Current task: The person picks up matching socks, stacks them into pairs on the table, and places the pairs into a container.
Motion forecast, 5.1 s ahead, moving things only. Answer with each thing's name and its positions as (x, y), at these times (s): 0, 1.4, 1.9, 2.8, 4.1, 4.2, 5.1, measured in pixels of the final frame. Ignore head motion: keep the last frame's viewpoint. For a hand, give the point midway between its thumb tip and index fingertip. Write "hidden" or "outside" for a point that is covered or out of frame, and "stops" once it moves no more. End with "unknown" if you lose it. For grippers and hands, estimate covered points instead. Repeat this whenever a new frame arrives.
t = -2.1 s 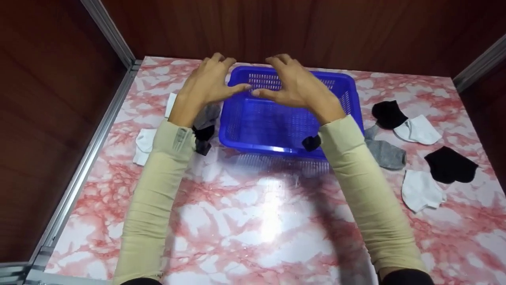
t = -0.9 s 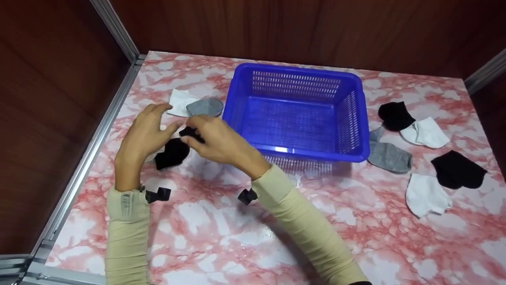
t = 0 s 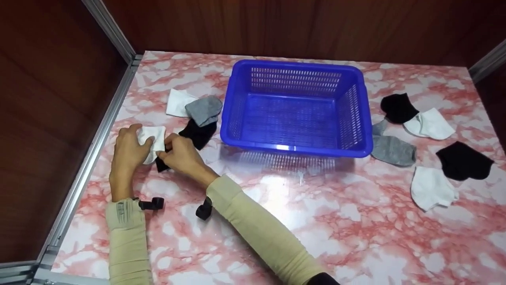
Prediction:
white ankle sock: (153, 142) (160, 136) (186, 153) (269, 180) (268, 193) (267, 194) (282, 187)
left hand: (151, 129) (166, 125) (193, 141) (270, 165) (261, 180) (261, 180) (259, 174)
right hand: (164, 145) (176, 140) (199, 157) (283, 187) (273, 170) (274, 171) (323, 179)

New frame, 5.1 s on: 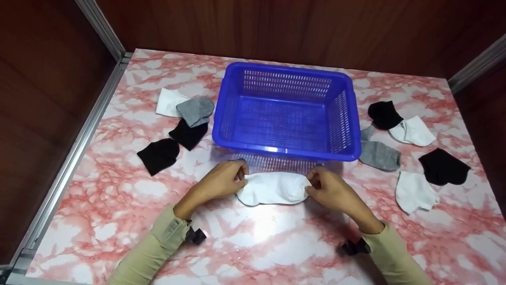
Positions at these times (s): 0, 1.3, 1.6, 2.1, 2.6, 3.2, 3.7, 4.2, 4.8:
left hand: (250, 176) (256, 173) (258, 176) (258, 177) (257, 178) (259, 174) (263, 157) (258, 108) (237, 90)
right hand: (312, 182) (310, 177) (307, 182) (309, 184) (310, 186) (320, 185) (352, 175) (394, 163) (421, 175)

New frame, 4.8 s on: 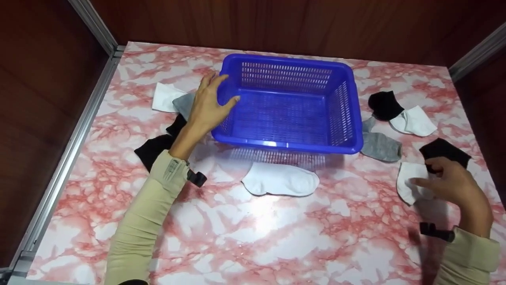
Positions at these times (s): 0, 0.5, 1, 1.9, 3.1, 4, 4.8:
white ankle sock: (412, 182) (411, 179) (414, 179) (398, 175) (307, 191) (302, 186) (299, 186)
left hand: (236, 83) (233, 84) (229, 85) (228, 85) (287, 148) (307, 202) (282, 177)
right hand: (422, 165) (421, 170) (419, 168) (401, 161) (309, 177) (311, 185) (322, 177)

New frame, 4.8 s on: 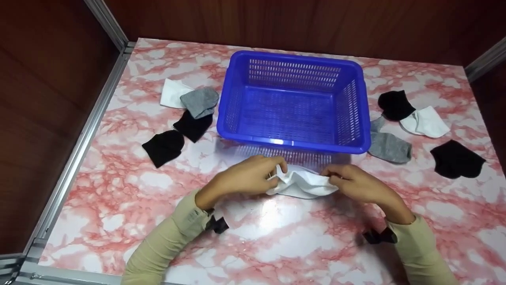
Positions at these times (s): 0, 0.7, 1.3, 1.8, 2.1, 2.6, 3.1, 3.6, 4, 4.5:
white ankle sock: (294, 169) (294, 169) hidden hidden hidden hidden hidden (285, 186) stops
white ankle sock: (302, 184) (302, 186) (292, 180) stops
left hand: (286, 176) (290, 183) (267, 170) (265, 171) (265, 171) (269, 171) (273, 164) (269, 163) stops

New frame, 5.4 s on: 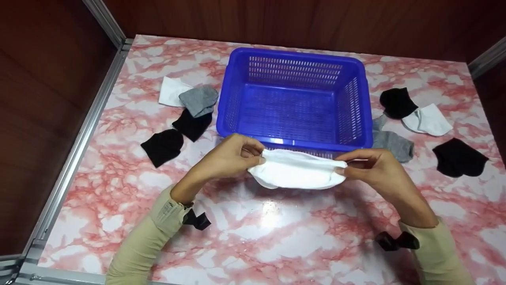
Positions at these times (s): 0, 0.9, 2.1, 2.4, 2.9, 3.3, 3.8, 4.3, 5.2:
white ankle sock: (293, 176) (296, 153) (293, 121) (290, 115) (289, 110) (285, 105) (286, 105) (288, 110) (286, 114)
white ankle sock: (297, 170) (300, 150) (296, 118) (293, 112) (292, 107) (287, 102) (288, 103) (290, 107) (289, 112)
left hand: (269, 155) (274, 133) (273, 100) (269, 100) (270, 93) (266, 89) (269, 90) (270, 98) (265, 104)
right hand: (340, 164) (342, 146) (337, 115) (334, 105) (326, 96) (321, 96) (318, 98) (322, 103) (321, 110)

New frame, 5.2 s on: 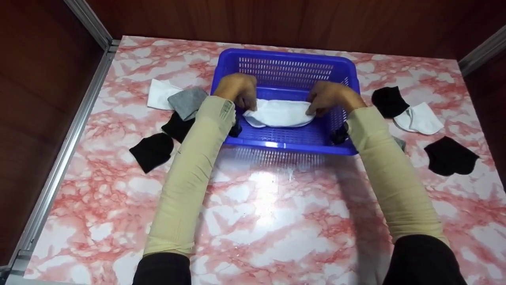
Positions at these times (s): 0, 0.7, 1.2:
left hand: (256, 106) (257, 103) (260, 82)
right hand: (312, 111) (307, 104) (326, 80)

